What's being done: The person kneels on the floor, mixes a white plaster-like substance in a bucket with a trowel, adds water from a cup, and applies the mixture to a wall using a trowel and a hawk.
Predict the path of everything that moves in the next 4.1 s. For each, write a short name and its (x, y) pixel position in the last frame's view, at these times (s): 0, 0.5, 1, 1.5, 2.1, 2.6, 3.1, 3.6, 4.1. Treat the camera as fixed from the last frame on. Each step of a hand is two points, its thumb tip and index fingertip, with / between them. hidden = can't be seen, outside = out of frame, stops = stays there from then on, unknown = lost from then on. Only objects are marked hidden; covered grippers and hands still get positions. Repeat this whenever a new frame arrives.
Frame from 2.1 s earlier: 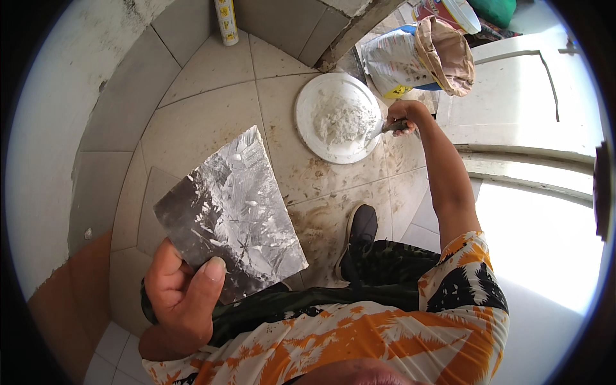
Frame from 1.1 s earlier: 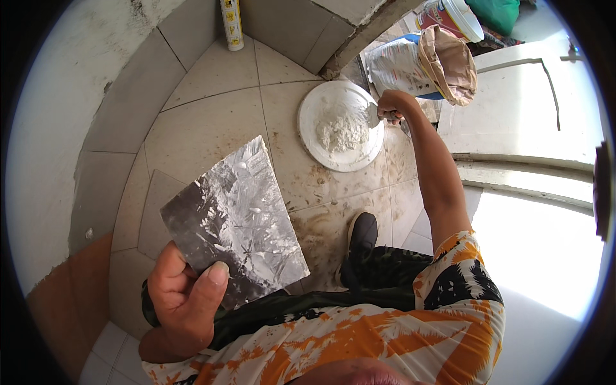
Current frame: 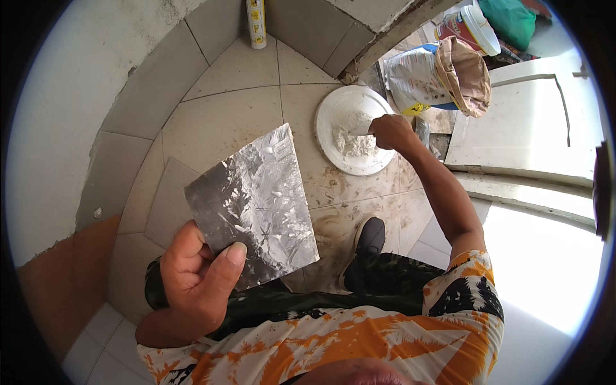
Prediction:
flat metal scraper blade: (253, 206) (306, 132) (393, 136) (351, 124) (348, 118) (354, 128) (347, 121) (346, 122) hidden
putty knife with handle: (369, 132) (372, 139) (390, 160) (404, 151) (387, 143) (412, 147) (382, 145) (409, 139) (388, 141)
left hand: (232, 246)/(236, 224) (302, 156)/(293, 165) (386, 157)/(382, 157) (344, 130)/(345, 135) (348, 132)/(343, 143) (350, 131)/(350, 138) (343, 127)/(345, 133) (342, 124)/(342, 130) (346, 136)/(351, 140)
right hand: (380, 136)/(377, 135) (383, 152)/(378, 149) (390, 163)/(386, 146) (404, 165)/(401, 147) (393, 149)/(388, 148) (415, 154)/(408, 152) (388, 148)/(381, 149) (417, 150)/(410, 145) (395, 153)/(393, 149)

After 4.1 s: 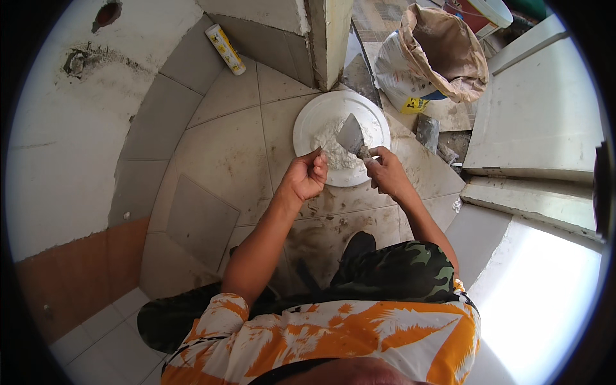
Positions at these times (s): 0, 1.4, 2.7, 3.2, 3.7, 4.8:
flat metal scraper blade: hidden (271, 146) (317, 132) (302, 120) (312, 129) (291, 142)
putty knife with handle: (362, 149) (366, 135) (372, 164) (361, 152) (369, 157) (399, 136)
left hand: (315, 149)/(319, 153) (261, 152)/(265, 164) (302, 141)/(305, 142) (293, 128)/(290, 139) (299, 136)/(302, 137) (275, 146)/(280, 147)
right hand: (368, 163)/(372, 158) (379, 132)/(383, 136) (395, 171)/(380, 169) (382, 174)/(372, 159) (380, 178)/(379, 161) (393, 146)/(395, 142)

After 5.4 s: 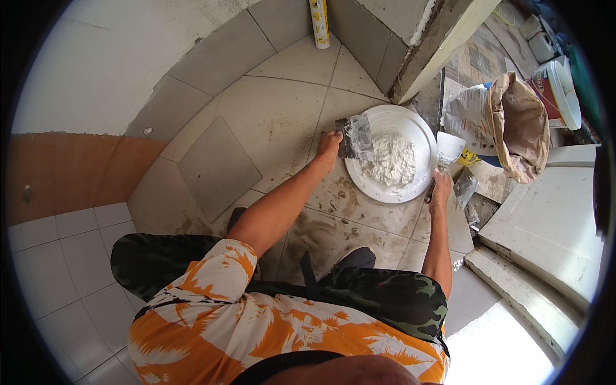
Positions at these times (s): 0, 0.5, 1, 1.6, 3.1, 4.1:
flat metal scraper blade: (354, 138) (358, 145) (355, 145) (239, 147) (186, 157) (313, 102)
putty knife with handle: (443, 167) (438, 142) (440, 150) (319, 118) (228, 137) (226, 136)
round white lid with plaster: (391, 154) (391, 153) (388, 155) (276, 148) (219, 163) (212, 161)
left hand: (340, 132)/(340, 132) (341, 145)/(343, 146) (338, 145)/(339, 154) (224, 152)/(229, 161) (180, 167)/(186, 164) (297, 104)/(306, 96)
right hand: (436, 170)/(434, 167) (434, 149)/(434, 144) (435, 158)/(434, 154) (321, 126)/(327, 131) (242, 147)/(243, 134) (469, 188)/(471, 187)

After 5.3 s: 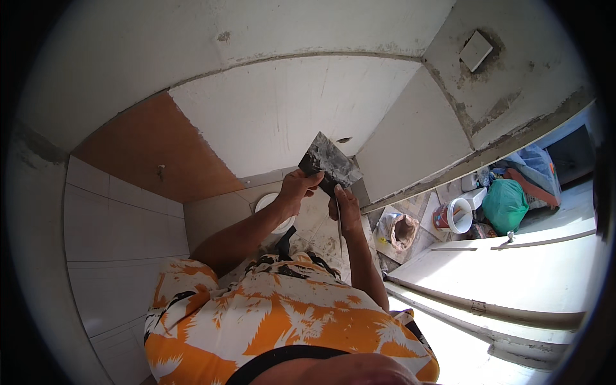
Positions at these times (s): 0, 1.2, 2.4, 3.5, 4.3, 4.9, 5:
flat metal scraper blade: (329, 165) (329, 182) (356, 174) (362, 172) (339, 168) (267, 174) (257, 186)
flat metal scraper blade: (339, 221) (341, 224) (361, 216) (360, 222) (334, 220) (304, 235) (311, 239)
right hand: (341, 186)/(336, 203) (339, 196)/(336, 208) (364, 189)/(362, 201) (368, 188)/(364, 200) (337, 188)/(332, 196) (306, 217)/(299, 220) (315, 227)/(309, 227)

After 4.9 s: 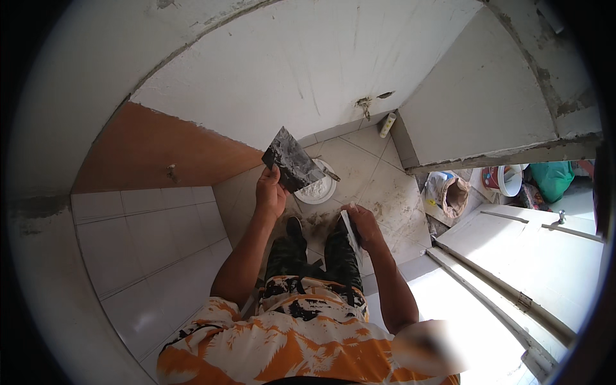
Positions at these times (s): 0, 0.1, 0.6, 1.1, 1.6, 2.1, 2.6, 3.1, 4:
flat metal scraper blade: (292, 161) (284, 171) (282, 230) (285, 237) (285, 210) (303, 189) (280, 196) (284, 195) (286, 197)
flat metal scraper blade: (348, 229) (357, 227) (330, 202) (323, 200) (318, 192) (326, 189) (324, 188) (326, 196) (324, 197)
left hand: (278, 168)/(282, 164) (275, 179)/(276, 174) (276, 231)/(277, 228) (278, 239)/(280, 236) (279, 211)/(281, 207) (294, 186)/(298, 181) (273, 195)/(276, 190) (277, 195)/(279, 191) (280, 196)/(283, 192)
right hand: (349, 207)/(341, 210) (360, 212)/(353, 211) (332, 201)/(335, 199) (324, 196)/(328, 195) (319, 194)/(318, 191) (327, 199)/(320, 189) (327, 192)/(327, 187) (328, 196)/(328, 192) (325, 194)/(326, 192)

